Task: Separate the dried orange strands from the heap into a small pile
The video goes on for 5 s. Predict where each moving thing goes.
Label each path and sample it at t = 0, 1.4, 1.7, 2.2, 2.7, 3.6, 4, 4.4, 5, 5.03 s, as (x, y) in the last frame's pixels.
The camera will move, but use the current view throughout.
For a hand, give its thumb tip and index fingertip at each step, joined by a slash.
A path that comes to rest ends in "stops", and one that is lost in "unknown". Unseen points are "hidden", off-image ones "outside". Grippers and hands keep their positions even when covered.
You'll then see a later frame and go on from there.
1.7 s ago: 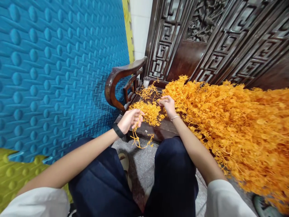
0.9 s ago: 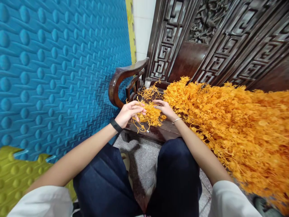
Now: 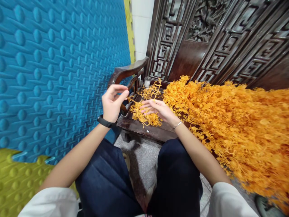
bare orange stem: (141, 101) (136, 97) (140, 98) (152, 98) (155, 84) (157, 71) (156, 78) hidden hidden hidden
left hand: (130, 92)/(128, 90) (141, 100)/(139, 102) (142, 100)/(138, 102) (145, 100)/(145, 100) (154, 114)/(152, 109) (152, 76)/(152, 78) (153, 80)/(153, 81) (150, 82)/(146, 80) (151, 80)/(146, 78) (152, 80)/(147, 78)
right hand: (149, 101)/(142, 104) (157, 96)/(148, 96) (159, 94)/(149, 95) (170, 89)/(160, 87) (167, 91)/(160, 88) (155, 102)/(154, 96) (147, 106)/(145, 99) (144, 109)/(142, 100) (145, 108)/(142, 102) (145, 107)/(142, 102)

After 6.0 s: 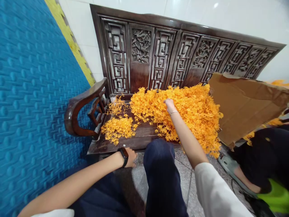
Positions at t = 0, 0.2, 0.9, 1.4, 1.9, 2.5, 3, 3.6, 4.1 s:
orange flowering sprig: hidden hidden hidden hidden hidden hidden (154, 83) (149, 92) (153, 88)
left hand: (135, 166)/(135, 158) (134, 170)/(134, 161) (133, 173)/(134, 164) (133, 172)/(134, 164) (138, 177)/(140, 167) (138, 178)/(139, 167) (137, 176)/(138, 166) (141, 119)/(135, 110) (152, 108)/(145, 98)
right hand: (164, 99)/(165, 97) (173, 91)/(175, 91) (188, 73)/(191, 74) (177, 83)/(181, 82) (146, 99)/(145, 98) (142, 100)/(143, 100) (156, 81)/(157, 82) (153, 91)/(154, 90) (154, 87)/(157, 89)

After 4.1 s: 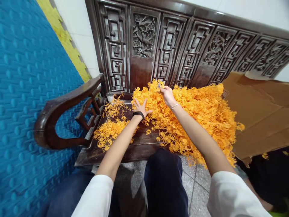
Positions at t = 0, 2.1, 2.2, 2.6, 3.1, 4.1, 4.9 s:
orange flowering sprig: (156, 88) hidden (180, 45) (139, 106) (113, 155) (107, 162) (103, 163)
left hand: (154, 111)/(146, 99) (149, 113)/(144, 101) (151, 113)/(146, 104) (121, 116)/(119, 122) (112, 133)/(131, 149) (108, 136)/(113, 130) (113, 132)/(111, 133)

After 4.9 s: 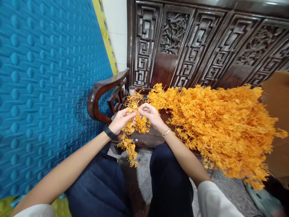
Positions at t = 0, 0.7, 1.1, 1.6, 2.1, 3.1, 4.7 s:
orange flowering sprig: (129, 136) (128, 137) (128, 137) (128, 139) (122, 141) stops
left hand: (139, 113)/(136, 114) (141, 115)/(136, 118) (141, 115)/(136, 119) (137, 114)/(134, 118) (131, 114)/(129, 117) (134, 120)/(132, 122) (131, 119)/(131, 120)
right hand: (138, 111)/(140, 111) (137, 114)/(139, 114) (139, 113)/(142, 114) (140, 108)/(143, 109) (149, 110)/(150, 110) (143, 113)/(139, 107) (151, 117)/(150, 119)

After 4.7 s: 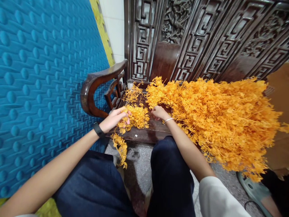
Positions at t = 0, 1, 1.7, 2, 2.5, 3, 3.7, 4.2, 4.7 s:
orange flowering sprig: (120, 139) (123, 138) (125, 139) (127, 144) (126, 141) (125, 140) (125, 141) (127, 142) (136, 147)
left hand: (130, 115)/(130, 115) (137, 114)/(137, 113) (138, 110)/(135, 114) (139, 117)/(138, 120) (136, 117)/(135, 115) (138, 118)/(137, 112) (138, 114)/(136, 117) (138, 112)/(135, 120) (146, 119)/(144, 128)
right hand: (150, 112)/(149, 114) (136, 113)/(139, 111) (138, 102)/(140, 102) (149, 100)/(150, 100) (139, 107)/(139, 104) (134, 114)/(132, 107) (135, 111)/(137, 109) (133, 107)/(137, 108) unknown

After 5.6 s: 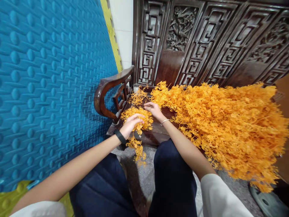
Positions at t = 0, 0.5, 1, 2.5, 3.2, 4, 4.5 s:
orange flowering sprig: (137, 145) (138, 142) (135, 139) (132, 138) (133, 147) (131, 139) (134, 134)
left hand: (144, 120)/(145, 117) (141, 119)/(141, 110) (129, 102)/(143, 109) (141, 115)/(141, 119) (144, 125)/(145, 129) (138, 110)/(139, 112) (134, 105)/(135, 106)
right hand: (144, 107)/(144, 106) (140, 111)/(142, 111) (135, 120)/(136, 117) (143, 107)/(144, 105) (152, 104)/(156, 103) (142, 106)/(143, 106) (131, 117)/(136, 116)

